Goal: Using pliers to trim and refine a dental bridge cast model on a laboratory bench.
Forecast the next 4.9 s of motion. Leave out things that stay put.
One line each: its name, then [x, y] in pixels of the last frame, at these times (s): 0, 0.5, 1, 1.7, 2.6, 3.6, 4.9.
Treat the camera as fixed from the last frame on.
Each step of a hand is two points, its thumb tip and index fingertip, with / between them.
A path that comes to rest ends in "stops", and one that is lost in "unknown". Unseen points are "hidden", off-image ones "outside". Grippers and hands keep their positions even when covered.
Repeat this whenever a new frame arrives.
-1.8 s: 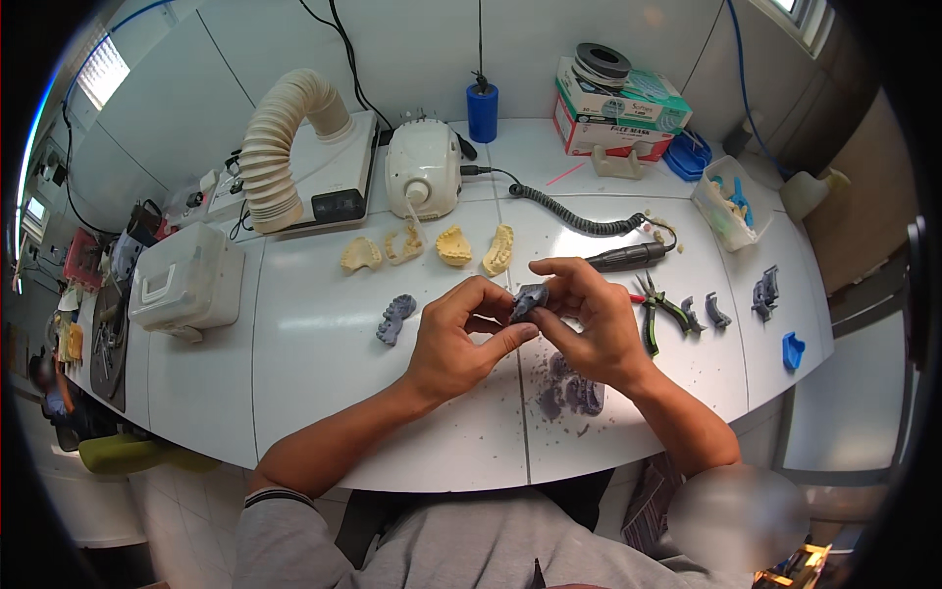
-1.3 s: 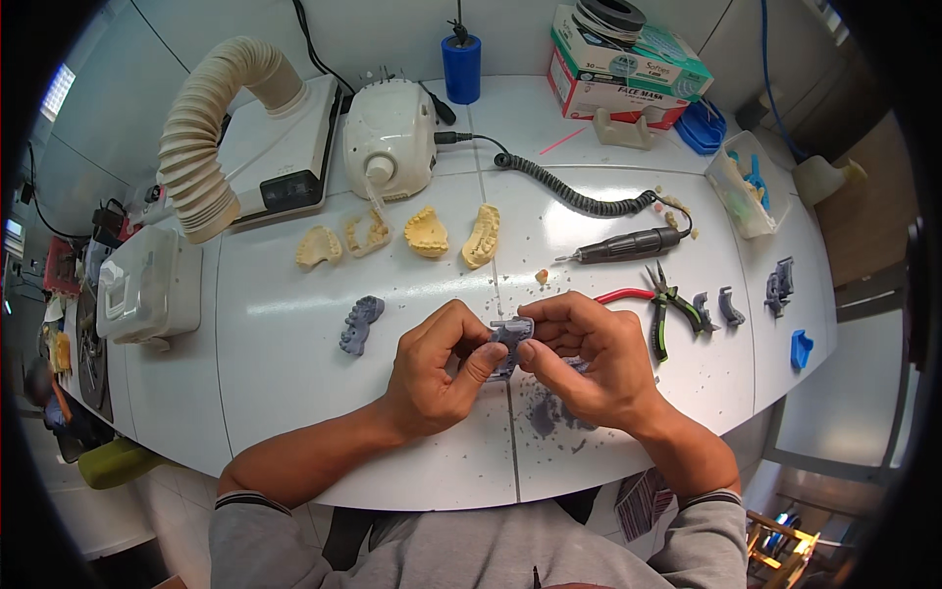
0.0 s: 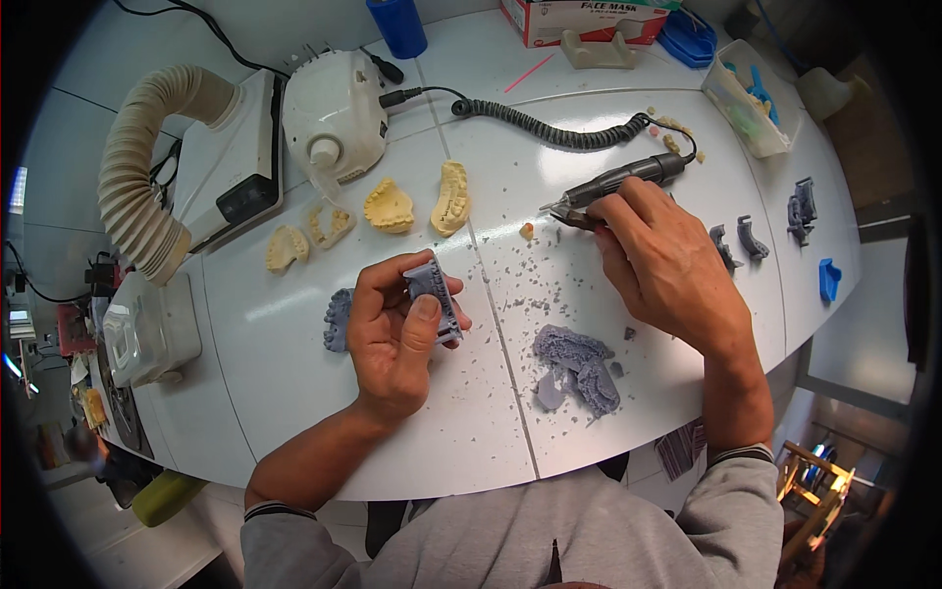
gray dental arch model with supports: [433, 299] [420, 301] [454, 302] [456, 315] [453, 316] [456, 289] [458, 307]
red-handled cutting pliers: [580, 218] [577, 224] [621, 159] [544, 280] [536, 302] [548, 278] [528, 304]
left hand: [430, 300]/[429, 255] [407, 301]/[412, 259] [433, 307]/[441, 262] [455, 338]/[459, 281] [447, 344]/[438, 289] [447, 312]/[438, 265] [450, 325]/[455, 292]
right hand: [609, 243]/[613, 226] [607, 222]/[613, 216] [653, 220]/[627, 216] [576, 280]/[547, 249] [571, 305]/[550, 265] [587, 269]/[548, 238] [577, 300]/[546, 271]

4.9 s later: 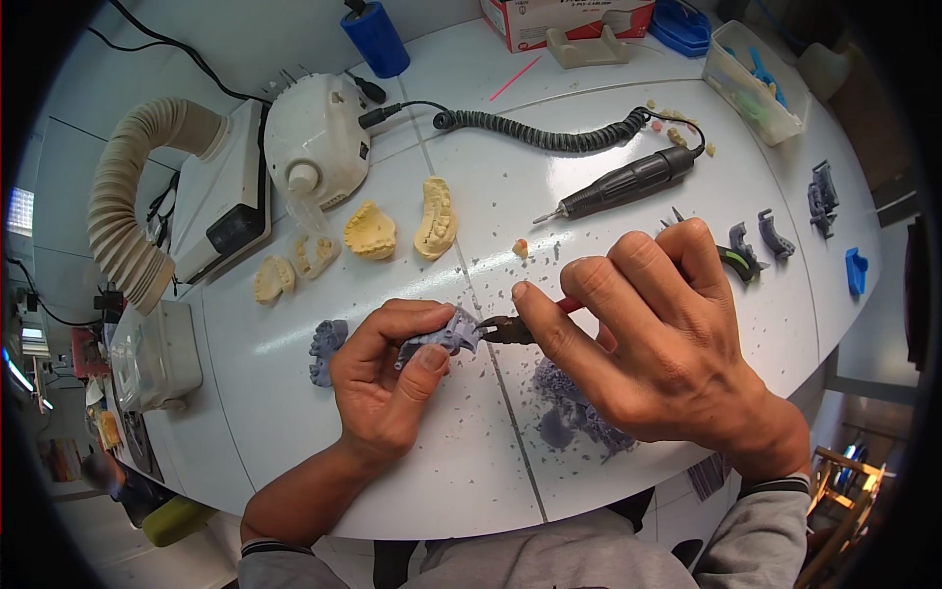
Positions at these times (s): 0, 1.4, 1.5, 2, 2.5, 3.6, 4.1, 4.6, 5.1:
gray dental arch model with supports: [446, 334] [443, 319] [442, 316] [451, 327] [459, 330] [459, 341] [455, 346] [455, 331] [464, 330]
red-handled cutting pliers: [518, 328] [540, 318] [538, 315] [523, 318] [525, 318] [534, 325] [551, 332] [526, 301] [514, 310]
left hand: [438, 355]/[442, 318] [429, 330]/[425, 318] [421, 323]/[411, 322] [435, 331]/[419, 337] [441, 334]/[434, 334] [441, 337]/[434, 341] [433, 336]/[423, 341] [438, 336]/[431, 273] [452, 348]/[426, 309]
right hand: [580, 319]/[540, 288] [605, 324]/[561, 283] [613, 325]/[559, 276] [597, 337]/[549, 270] [595, 346]/[549, 287] [598, 329]/[560, 295] [607, 329]/[571, 301] [565, 302]/[544, 249] [560, 315]/[541, 256]

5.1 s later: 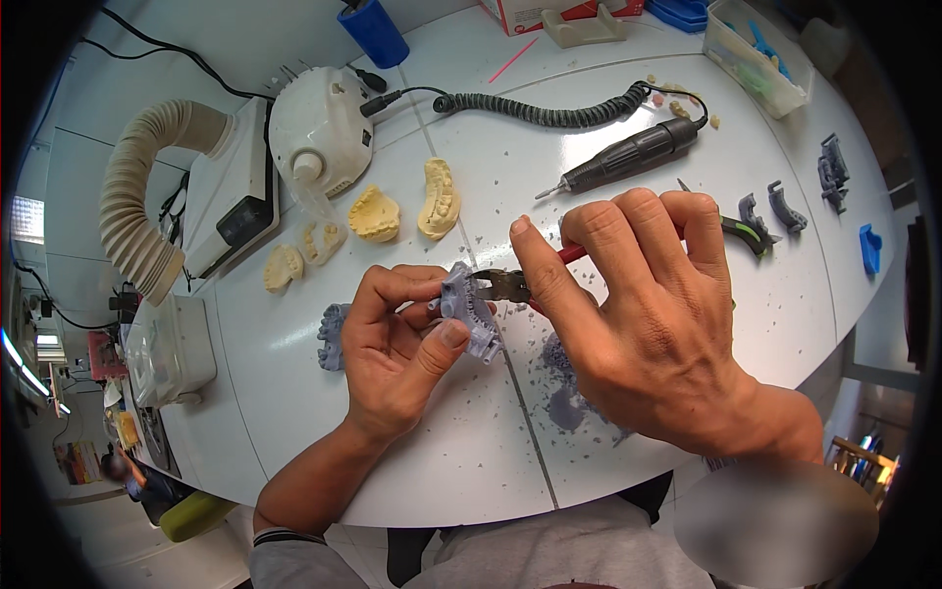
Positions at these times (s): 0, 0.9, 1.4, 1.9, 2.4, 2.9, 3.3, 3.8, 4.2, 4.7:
red-handled cutting pliers: [517, 286] [511, 295] [509, 296] [519, 298] [507, 302] [510, 301] [517, 307] [502, 310] [510, 302] [546, 243]
left hand: [457, 328]/[430, 289] [460, 331]/[446, 292] [457, 329]/[445, 296] [450, 324]/[434, 293] [456, 330]/[441, 293] [451, 322]/[441, 290] [453, 320]/[438, 290] [457, 326]/[443, 293] [449, 317]/[437, 286] [441, 306]/[442, 269]
right hand: [565, 291]/[542, 229] [562, 306]/[552, 256] [573, 302]/[559, 261] [567, 296]/[550, 243] [563, 308]/[547, 257] [574, 311]/[560, 268] [566, 303]/[552, 255] [560, 316]/[549, 274] [572, 300]/[561, 265] [551, 281]/[570, 235]

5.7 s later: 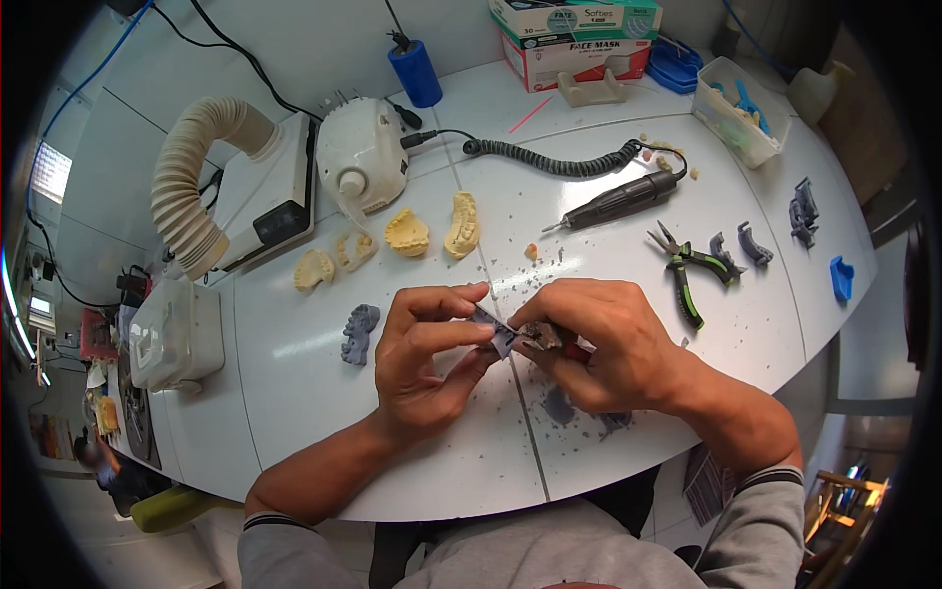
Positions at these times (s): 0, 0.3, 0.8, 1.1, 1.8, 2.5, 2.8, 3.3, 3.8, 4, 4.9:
gray dental arch model with supports: [496, 333] [485, 330] [455, 298] [465, 296] [474, 297] [478, 301] [478, 304] [479, 302] [467, 292] [468, 293] [474, 296]
red-handled cutting pliers: [540, 336] [576, 312] [632, 191] [553, 240] [544, 293] [533, 306] [534, 311] [532, 309] [541, 301] [540, 304] [527, 308]
left hand: [499, 364]/[502, 345] [477, 361]/[460, 282] [443, 300]/[444, 243] [445, 294]/[450, 250] [469, 291]/[462, 256] [480, 303]/[469, 262] [481, 309]/[472, 268] [479, 307]/[470, 265] [462, 294]/[451, 254] [464, 296]/[454, 259] [471, 298]/[459, 262]
right hand: [532, 346]/[540, 329] [536, 326]/[555, 320] [612, 229]/[573, 185] [579, 259]/[554, 213] [583, 292]/[561, 254] [577, 301]/[559, 276] [572, 304]/[565, 284] [577, 306]/[573, 292] [582, 295]/[563, 258] [580, 296]/[560, 259] [574, 302]/[558, 263]

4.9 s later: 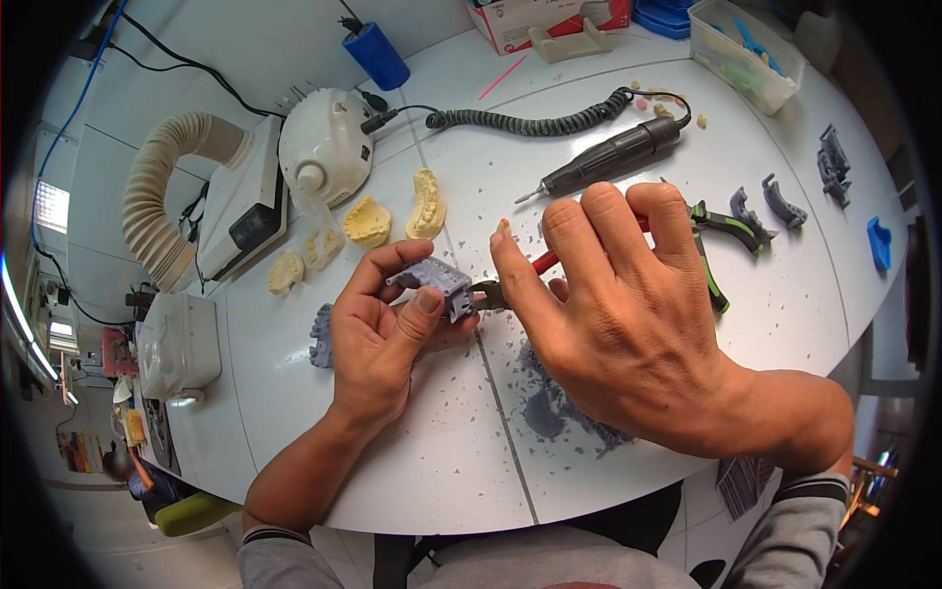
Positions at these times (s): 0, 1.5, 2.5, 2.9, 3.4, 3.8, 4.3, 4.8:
gray dental arch model with supports: [440, 284] [456, 282] [470, 289] stops
red-handled cutting pliers: [499, 294] [511, 282] [517, 300] [522, 293] [524, 282] [524, 286] stops
left hand: [430, 287]/[426, 247] [459, 311]/[432, 238] [466, 318]/[450, 247] [469, 319]/[449, 245] [470, 321]/[459, 256] [468, 320]/[460, 263] [473, 317]/[467, 266] [475, 321]/[467, 267]
right hand: [559, 285]/[534, 236] [577, 265]/[527, 228] [573, 285]/[555, 250] [578, 272]/[553, 239] [581, 266]/[551, 224] [579, 276]/[551, 227] [580, 277]/[554, 230] [582, 280]/[593, 271]

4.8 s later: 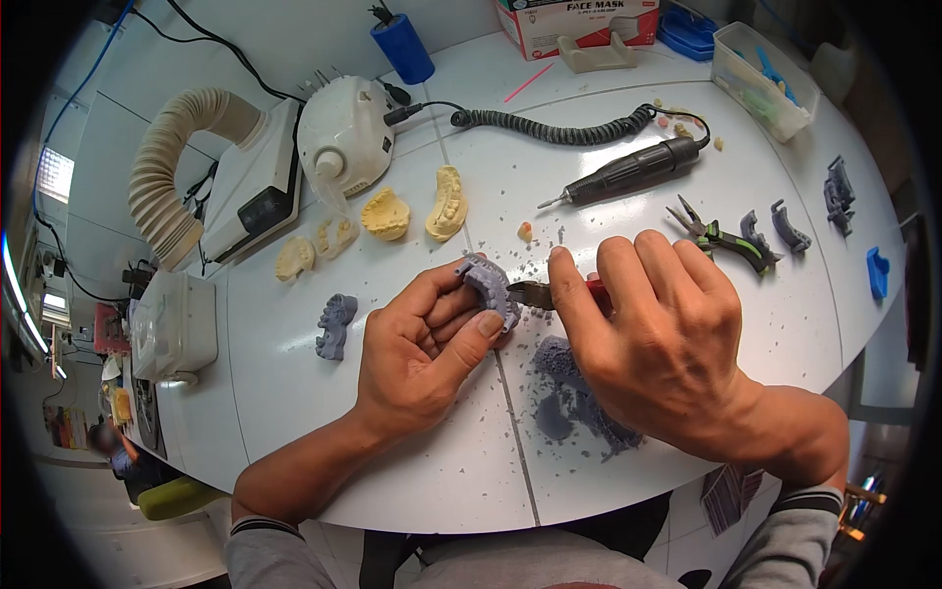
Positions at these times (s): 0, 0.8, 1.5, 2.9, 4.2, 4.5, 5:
gray dental arch model with supports: [490, 287] [497, 292] [498, 302] [502, 312] [505, 319] [504, 323] [503, 337]
red-handled cutting pliers: [540, 296] [541, 287] [544, 302] [549, 304] [551, 302] [545, 308] [547, 317]
left hand: [490, 321]/[483, 268] [490, 327]/[488, 273] [493, 336]/[492, 281] [501, 349]/[495, 278] [499, 358]/[499, 283] [498, 362]/[502, 286] [496, 372]/[504, 298]
right hand: [598, 289]/[609, 280] [595, 285]/[574, 238] [601, 297]/[592, 268] [596, 291]/[575, 253] [598, 292]/[580, 255] [591, 299]/[573, 261] [608, 307]/[602, 282]

